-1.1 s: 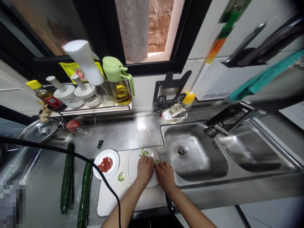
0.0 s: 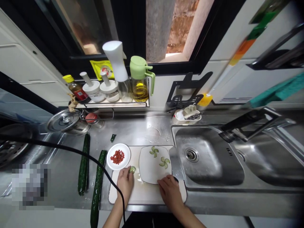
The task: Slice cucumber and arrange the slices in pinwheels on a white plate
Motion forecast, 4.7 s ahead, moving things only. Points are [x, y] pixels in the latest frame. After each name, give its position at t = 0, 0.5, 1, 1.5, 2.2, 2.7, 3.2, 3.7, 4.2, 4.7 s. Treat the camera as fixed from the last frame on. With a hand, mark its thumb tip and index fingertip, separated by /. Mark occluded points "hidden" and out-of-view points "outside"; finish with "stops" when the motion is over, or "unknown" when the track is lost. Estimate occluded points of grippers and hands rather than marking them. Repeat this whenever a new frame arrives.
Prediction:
thin cucumber slice: hidden hidden [134, 173] [146, 173] [156, 169] [156, 172] [155, 170] [155, 171] hidden hidden
left hand: [131, 172]/[131, 166] [131, 171]/[134, 166] [133, 173]/[135, 173] [146, 172]/[147, 173] [152, 166]/[155, 167] [153, 169]/[155, 165] [153, 171]/[156, 168] [154, 175]/[157, 177] [152, 178]/[159, 173] [150, 179]/[158, 172]
right hand: [161, 184]/[157, 182] [160, 185]/[156, 184] [157, 181]/[152, 179] [151, 172]/[148, 174] [158, 170]/[156, 171] [160, 177]/[158, 176] [159, 178]/[156, 180] [161, 186]/[154, 181] stops

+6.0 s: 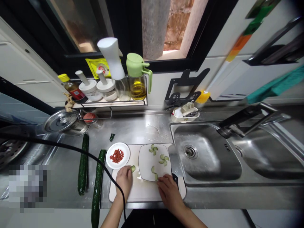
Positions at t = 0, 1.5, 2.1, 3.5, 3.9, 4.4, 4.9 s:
thin cucumber slice: [132, 169] [152, 172] [155, 170] [154, 175] [153, 175] stops
left hand: [130, 170]/[131, 167] [151, 167]/[153, 172] [155, 172]/[154, 169] [150, 176]/[154, 177] [152, 178]/[156, 178] [142, 177]/[145, 173] [128, 171]/[129, 169]
right hand: [162, 186]/[156, 183] [156, 172]/[152, 173] [158, 169]/[155, 170] [157, 171]/[156, 173] [159, 173]/[156, 173] [162, 174]/[159, 174] [161, 181]/[157, 181]

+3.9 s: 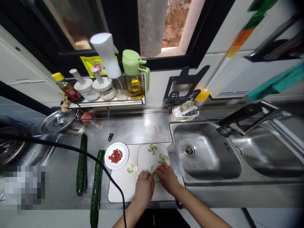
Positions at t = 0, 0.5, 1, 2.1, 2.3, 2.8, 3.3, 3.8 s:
thin cucumber slice: hidden hidden [129, 170] [143, 168] [146, 168] [145, 162] [143, 159] [143, 160]
left hand: [151, 178]/[155, 178] [141, 177]/[144, 173] [127, 171]/[128, 169] [143, 164]/[144, 169] [146, 165]/[146, 165] [146, 162]/[143, 157] [140, 161]/[142, 159] [139, 164]/[141, 161]
right hand: [158, 173]/[155, 173] [161, 173]/[158, 174] [160, 181]/[156, 181] [148, 168]/[146, 170] [149, 168]/[147, 170] [149, 163]/[148, 165] [146, 158]/[145, 160] [149, 160]/[147, 160]

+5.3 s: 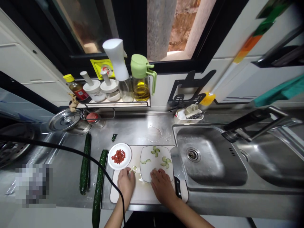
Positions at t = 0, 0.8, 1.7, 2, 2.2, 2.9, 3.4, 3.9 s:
thin cucumber slice: [134, 169] [135, 170] [140, 172] [144, 174] [146, 170] [147, 161] stops
left hand: [131, 171]/[131, 169] [131, 170]/[134, 173] [138, 168]/[138, 172] [143, 168]/[145, 171] [145, 169]/[145, 166] [144, 158]/[147, 159] stops
right hand: [153, 181]/[151, 173] [150, 181]/[147, 175] [144, 171]/[142, 173] [146, 173]/[144, 175] [149, 172]/[146, 174] [151, 164]/[149, 165] stops

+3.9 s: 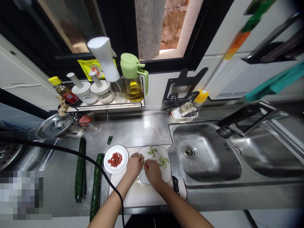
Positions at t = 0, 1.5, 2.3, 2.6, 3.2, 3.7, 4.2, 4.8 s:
red goji berry: hidden [118, 165] [143, 163] stops
red goji berry: hidden hidden hidden hidden hidden hidden [120, 161] [153, 152]
left hand: [141, 158]/[143, 160] [122, 163]/[123, 163] [141, 164]/[145, 165] [140, 164]/[145, 161] [141, 164]/[145, 164] [119, 162]/[120, 161] [123, 161]/[124, 161] [151, 152]/[153, 153]
right hand: [147, 164]/[145, 166] [153, 178]/[151, 181] [148, 167]/[145, 168] [148, 167]/[145, 167] [149, 167]/[145, 168] [151, 171]/[148, 172] [152, 171]/[150, 172] [158, 159]/[155, 154]

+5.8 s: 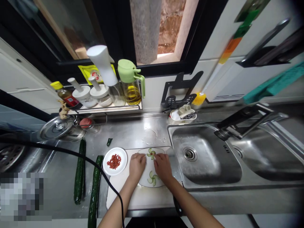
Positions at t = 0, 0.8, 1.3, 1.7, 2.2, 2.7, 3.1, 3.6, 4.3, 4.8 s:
red goji berry: hidden hidden hidden [116, 165] [154, 166] [163, 165] stops
left hand: [143, 157]/[145, 156] [118, 164]/[119, 164] [117, 165]/[118, 164] [116, 165]/[118, 168] [153, 166]/[154, 167] [161, 164]/[163, 167] [160, 163]/[162, 167] [147, 165]/[150, 163] [118, 164]/[119, 165] [121, 164]/[122, 166]
right hand: [156, 160]/[153, 154] [152, 174]/[149, 170] [153, 177]/[148, 173] [152, 178]/[149, 175] [164, 176]/[161, 172] [169, 173]/[165, 169] [168, 172]/[162, 165] [167, 171]/[163, 166] [161, 174]/[157, 171] [163, 174]/[159, 171]

